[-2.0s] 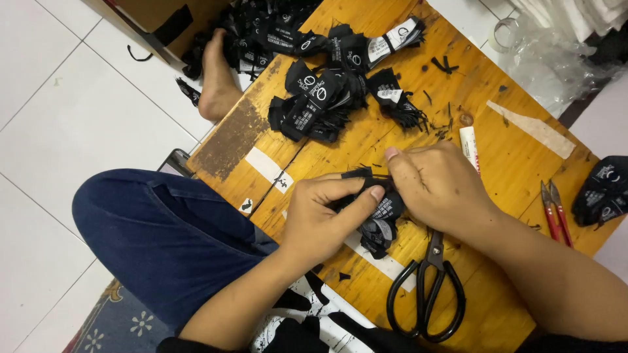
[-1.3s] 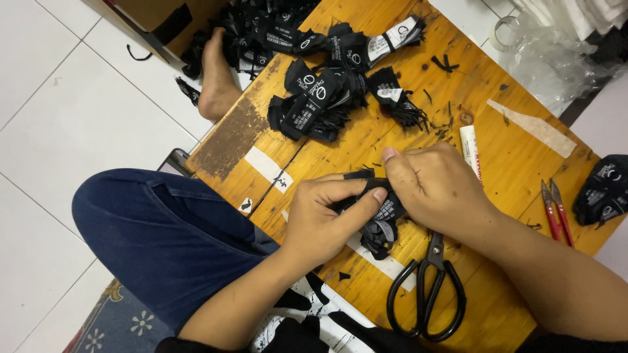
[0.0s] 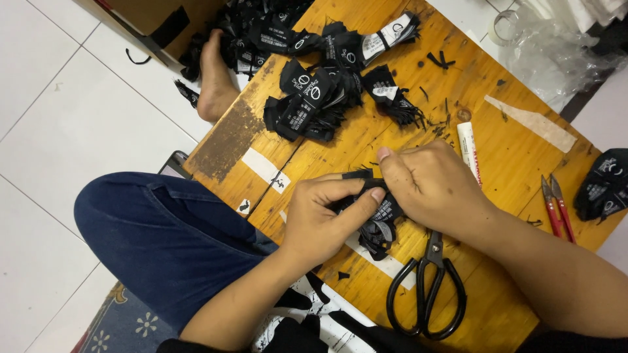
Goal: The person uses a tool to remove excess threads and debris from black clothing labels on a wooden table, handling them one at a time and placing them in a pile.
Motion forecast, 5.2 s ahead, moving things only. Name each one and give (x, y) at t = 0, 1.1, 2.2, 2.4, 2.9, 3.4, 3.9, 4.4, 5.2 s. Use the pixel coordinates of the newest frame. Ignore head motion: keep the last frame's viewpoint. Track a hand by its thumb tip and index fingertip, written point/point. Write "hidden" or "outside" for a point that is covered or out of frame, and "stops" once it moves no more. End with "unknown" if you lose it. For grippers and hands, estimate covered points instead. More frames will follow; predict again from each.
bunch of black clothing labels: (368, 194) (354, 203) (365, 200) (362, 198) (364, 194) (360, 197) (360, 192) (358, 192) (354, 167)
small dark thread snips: hidden (426, 188) (424, 178) (425, 179) (424, 179) (424, 179) (424, 175) (421, 154) (410, 141)
left hand: (377, 196)/(382, 192) (338, 185)/(367, 171) (344, 175)/(362, 167) (374, 202)/(373, 180) (369, 201)/(377, 195) (365, 213)/(378, 204) (368, 186)/(385, 188) (366, 184)/(374, 193) (364, 166)/(369, 164)
right hand: (384, 147)/(414, 202) (379, 202)/(379, 201) (373, 187)/(378, 180) (376, 187)/(379, 183) (376, 185)/(379, 181) (371, 192)/(377, 186) (373, 185)/(380, 178) (443, 156)/(387, 162) (423, 116)/(442, 159)

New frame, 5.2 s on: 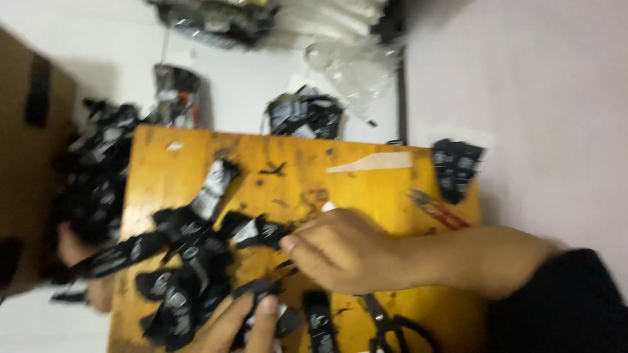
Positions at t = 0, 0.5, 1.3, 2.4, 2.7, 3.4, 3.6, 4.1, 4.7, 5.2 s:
bunch of black clothing labels: (259, 308) (277, 294) (280, 291) (281, 291) (281, 291) (282, 294) (281, 295) (283, 293) stops
small dark thread snips: (287, 268) (301, 261) (308, 263) (305, 265) (306, 264) (304, 266) (306, 257) (309, 264) stops
left hand: (267, 301)/(273, 289) (290, 286)/(294, 278) (290, 282)/(294, 273) (292, 281)/(296, 270) (293, 281)/(299, 271) (293, 285)/(299, 273) (292, 284)/(303, 275) (297, 282)/(305, 275) stops
right hand: (285, 241)/(326, 260) (295, 239)/(329, 265) (293, 242)/(325, 279) (293, 245)/(324, 279) (292, 244)/(319, 284) (291, 245)/(323, 284) (295, 238)/(331, 280) (291, 243)/(321, 287) (290, 242)/(335, 287) (290, 238)/(334, 283)

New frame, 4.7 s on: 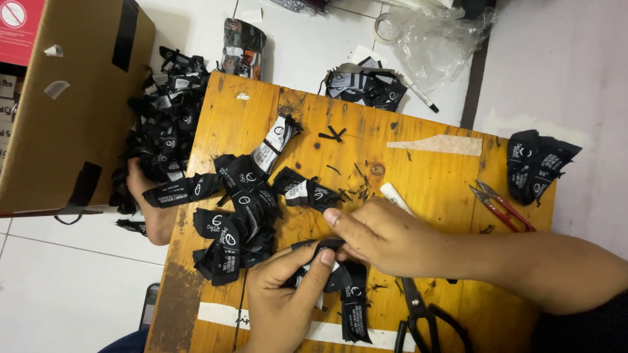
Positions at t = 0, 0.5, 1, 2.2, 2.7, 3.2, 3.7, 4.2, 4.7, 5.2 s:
bunch of black clothing labels: (317, 263) (319, 264) (309, 265) (292, 338) (285, 346) (283, 350) outside stops
small dark thread snips: (342, 242) (343, 241) (342, 237) (325, 301) (319, 294) (316, 312) (321, 325) (315, 330) stops
left hand: (330, 256)/(341, 248) (332, 257)/(338, 249) (317, 258)/(327, 254) (303, 328)/(301, 322) (293, 337)/(289, 328) (287, 339)/(283, 328) outside/(298, 351) (295, 352)/(298, 347) stops
right hand: (328, 216)/(367, 265) (328, 213)/(367, 261) (341, 219)/(340, 258) (319, 285)/(332, 316) (315, 280)/(329, 309) (314, 306)/(331, 324) (323, 317)/(335, 341) (314, 322)/(351, 345) stops

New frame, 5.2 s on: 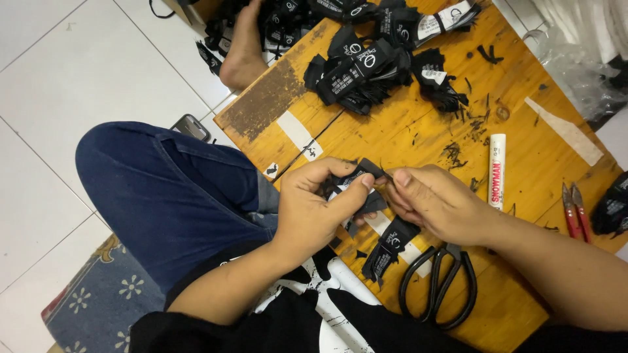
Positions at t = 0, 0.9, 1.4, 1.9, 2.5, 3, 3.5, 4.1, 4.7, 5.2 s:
bunch of black clothing labels: (354, 187) (358, 187) (359, 187) (360, 188) (362, 188) (365, 190) stops
left hand: (369, 177)/(368, 179) (373, 179)/(372, 180) (373, 179)/(371, 182) (376, 180)/(375, 183) (377, 182)/(377, 183) (384, 185)/(385, 176) (384, 186)/(384, 177) (384, 188)/(384, 180) stops

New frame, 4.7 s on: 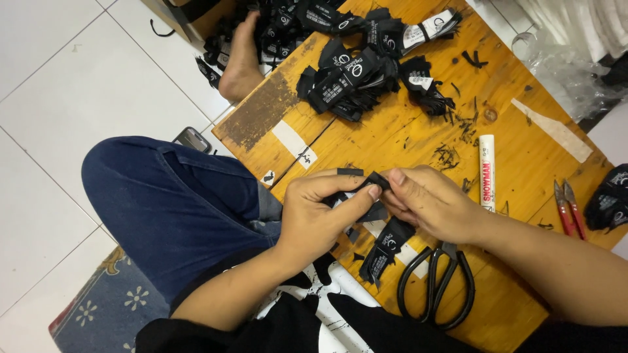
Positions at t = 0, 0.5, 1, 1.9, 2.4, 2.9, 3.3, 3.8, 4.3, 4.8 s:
small dark thread snips: (387, 179) (388, 177) (388, 179) (388, 180) (432, 174) (432, 220) (432, 201) (437, 180) (396, 173) (389, 176)
left hand: (375, 191)/(377, 184) (374, 193)/(375, 185) (379, 194)/(381, 188) (379, 192)/(381, 191) (373, 190)/(370, 183) (342, 179)/(371, 173) (362, 189)/(344, 126) (385, 199)/(373, 163) (370, 188)/(372, 184) (373, 186)/(371, 179)
right hand: (394, 165)/(406, 213) (393, 162)/(410, 213) (394, 163)/(408, 211) (394, 165)/(411, 213) (387, 194)/(389, 164) (386, 222)/(374, 218) (385, 211)/(382, 200) (389, 183)/(391, 175) (408, 154)/(384, 199) (396, 158)/(396, 210)

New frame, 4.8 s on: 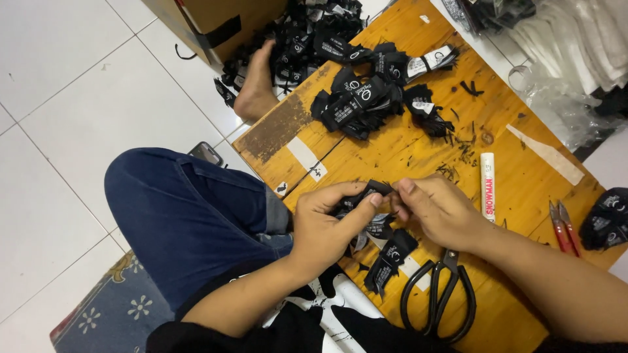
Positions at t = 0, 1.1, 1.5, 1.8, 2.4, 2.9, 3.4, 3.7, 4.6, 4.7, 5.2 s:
right hand: (401, 173)/(400, 221) (398, 173)/(416, 226) (395, 174)/(411, 228) (401, 170)/(409, 226) (396, 174)/(406, 226) (397, 175)/(413, 227) stops

